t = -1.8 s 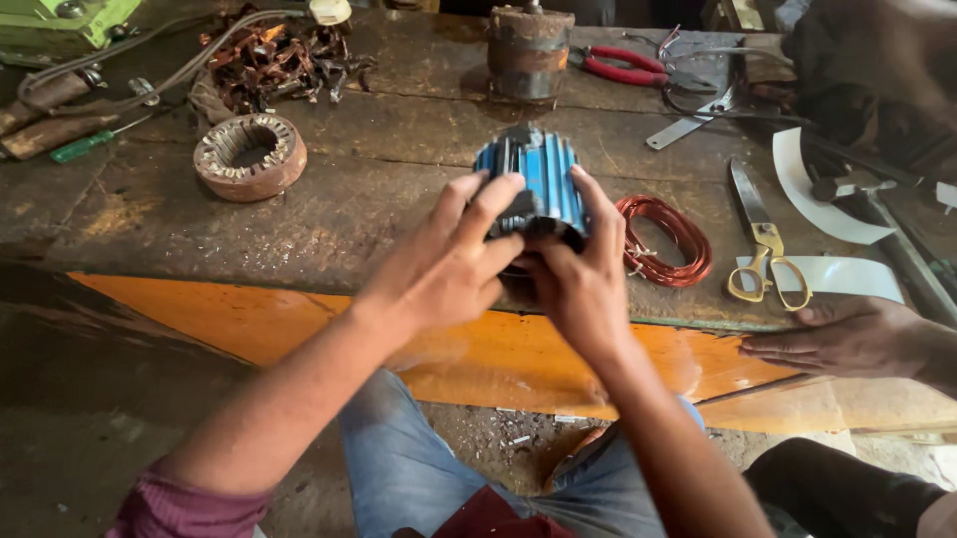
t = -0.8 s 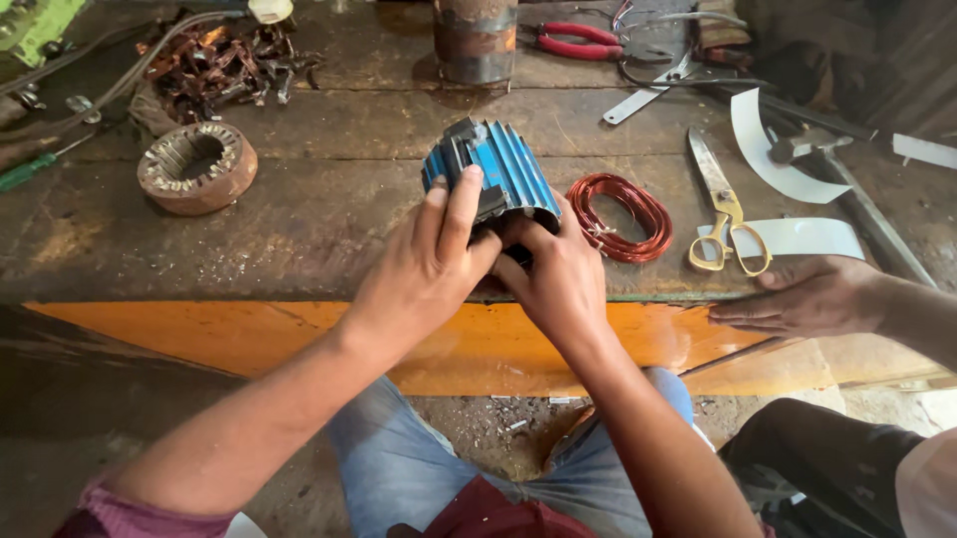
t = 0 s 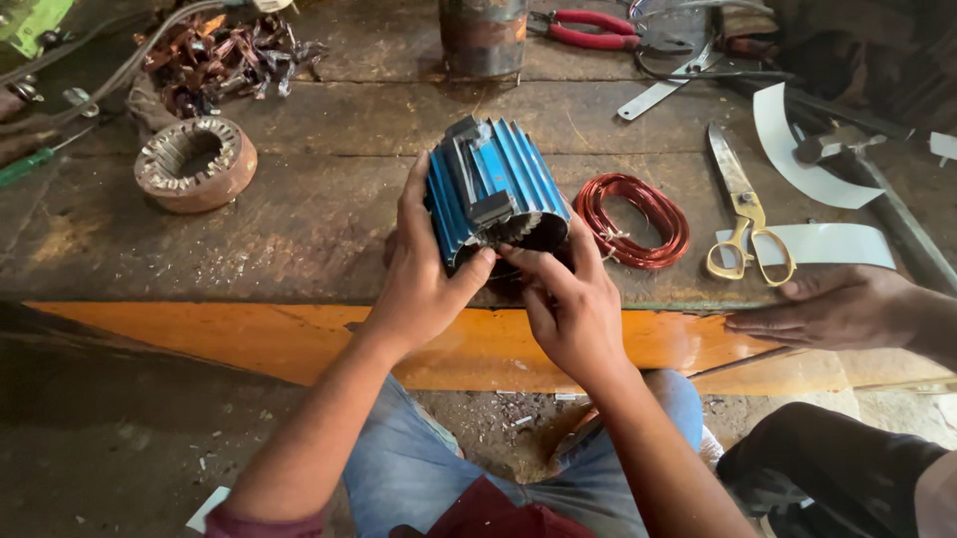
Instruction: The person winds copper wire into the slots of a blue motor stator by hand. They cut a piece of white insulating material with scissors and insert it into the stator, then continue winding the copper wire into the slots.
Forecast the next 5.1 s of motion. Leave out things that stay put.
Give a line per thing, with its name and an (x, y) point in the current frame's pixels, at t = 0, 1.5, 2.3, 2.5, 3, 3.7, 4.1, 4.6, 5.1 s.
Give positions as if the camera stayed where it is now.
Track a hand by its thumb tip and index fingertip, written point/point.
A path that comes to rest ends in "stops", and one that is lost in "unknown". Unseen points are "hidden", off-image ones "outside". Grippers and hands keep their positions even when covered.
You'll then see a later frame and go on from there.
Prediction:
blue finned motor stator: (496, 194) (439, 194) (480, 218) (477, 220) (454, 196) (468, 205) (468, 208) stops
left hand: (487, 250)/(416, 152) (362, 156)/(368, 79) (491, 173)/(510, 183) (491, 170)/(507, 179) (507, 173)/(511, 170) (425, 152)/(433, 154) (444, 197)/(443, 198) (446, 194)/(448, 193) (443, 190)/(449, 190)
right hand: (532, 286)/(511, 246) (546, 284)/(558, 272) (482, 306)/(491, 251) (476, 298)/(481, 260) (455, 293)/(489, 265) (505, 225)/(533, 199) (504, 226)/(522, 209) (503, 231)/(541, 228) (524, 279)/(531, 262)

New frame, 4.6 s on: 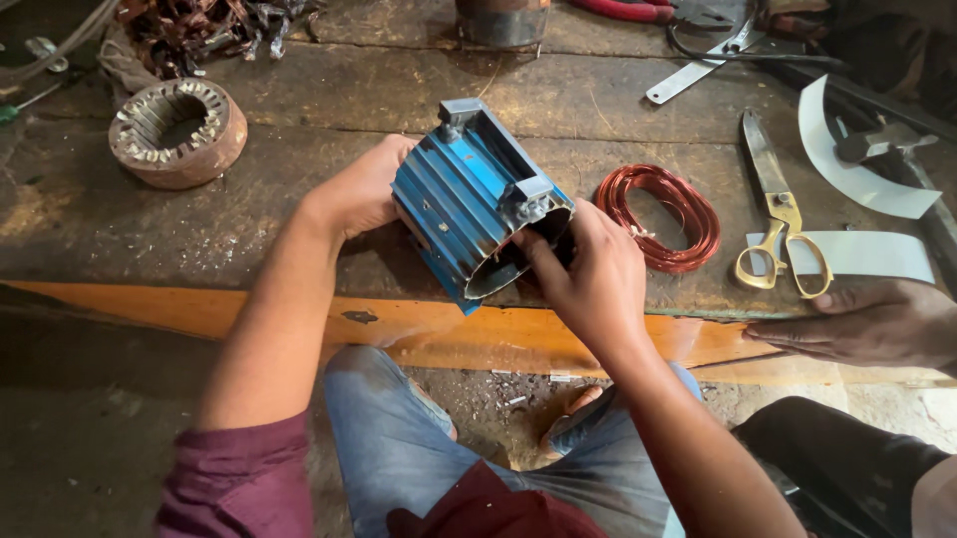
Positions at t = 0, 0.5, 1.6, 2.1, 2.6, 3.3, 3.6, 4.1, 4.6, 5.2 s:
small copper wire coil: (659, 218) (659, 218) (640, 204) (689, 250) (598, 380) (625, 394) (620, 382) (628, 423) (618, 419) (580, 386)
left hand: (454, 190)/(457, 188) (452, 186)/(458, 184) (597, 338)/(623, 273) (653, 383)/(649, 327) (596, 344)/(607, 355) (617, 372)/(608, 403) (605, 344)/(604, 381) (650, 405)/(624, 436) (659, 392)/(652, 360) (533, 409)/(535, 362)
right hand: (519, 238)/(562, 236) (544, 301)/(554, 286) (642, 254)/(649, 245) (735, 276)/(717, 288) (671, 375)/(641, 355) (675, 410)/(688, 402) (691, 401)/(698, 390) (645, 446)/(664, 438) (652, 435)/(645, 405) (638, 411)/(635, 390)

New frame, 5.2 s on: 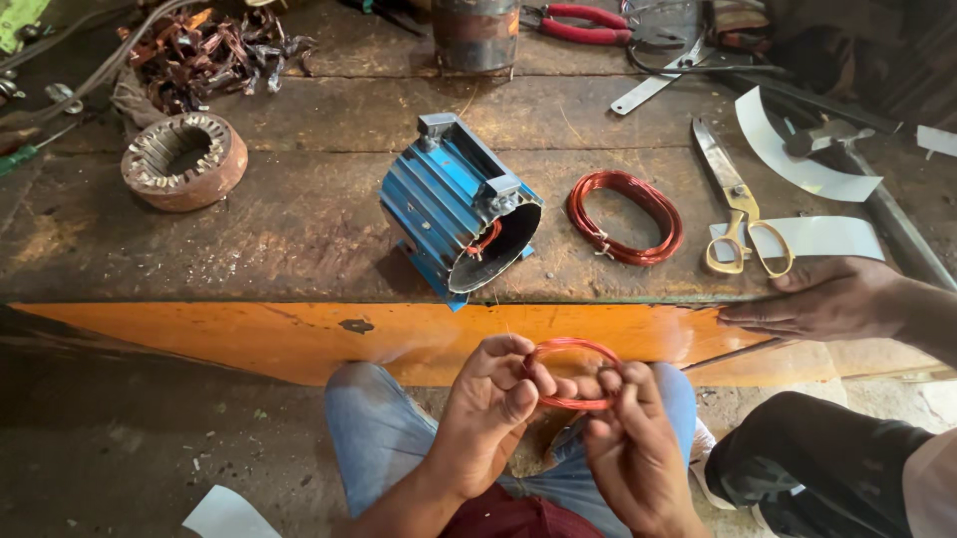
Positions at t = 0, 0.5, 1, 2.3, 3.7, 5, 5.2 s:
small copper wire coil: (573, 374) (519, 373) (524, 320) hidden (518, 239) stops
left hand: (527, 386)/(528, 347) (526, 379)/(503, 349) (506, 330)/(508, 325) (450, 210)/(472, 186) (444, 219)/(462, 203) stops
right hand: (628, 393)/(625, 375) (506, 444)/(498, 323) (509, 356)/(528, 331) (482, 272)/(496, 259) (480, 278)/(491, 261) (470, 307)/(494, 258) (466, 306)/(489, 255)

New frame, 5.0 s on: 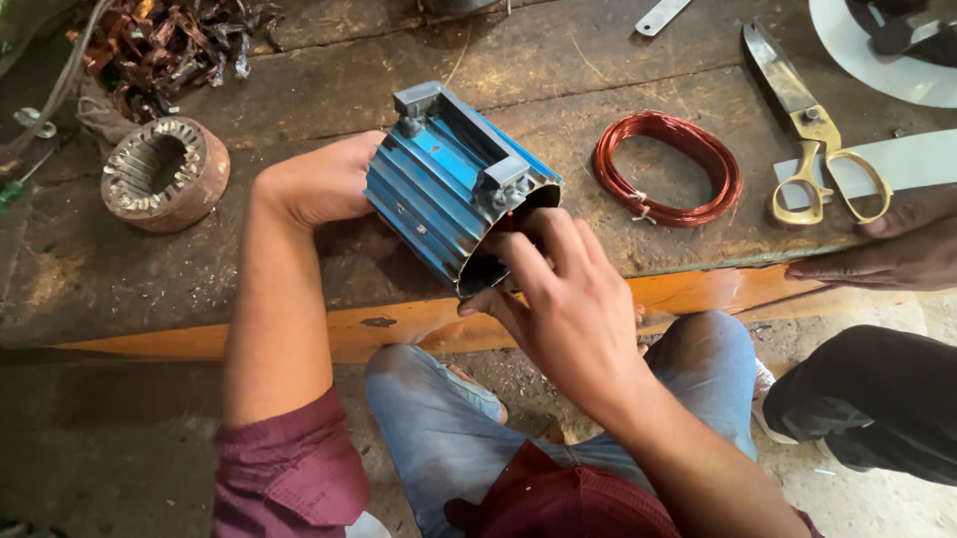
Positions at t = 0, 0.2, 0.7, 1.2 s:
blue finned motor stator: (461, 187) (459, 187) (459, 188) (429, 197)
small copper wire coil: (505, 224) (508, 225) (498, 232) (472, 233)
left hand: (425, 197)/(443, 186) (425, 196)/(446, 177) (426, 189)/(450, 153) (312, 138)/(290, 139)
right hand: (472, 305)/(492, 245) (467, 306)/(484, 243) (470, 303)/(477, 248) (729, 266)/(739, 226)

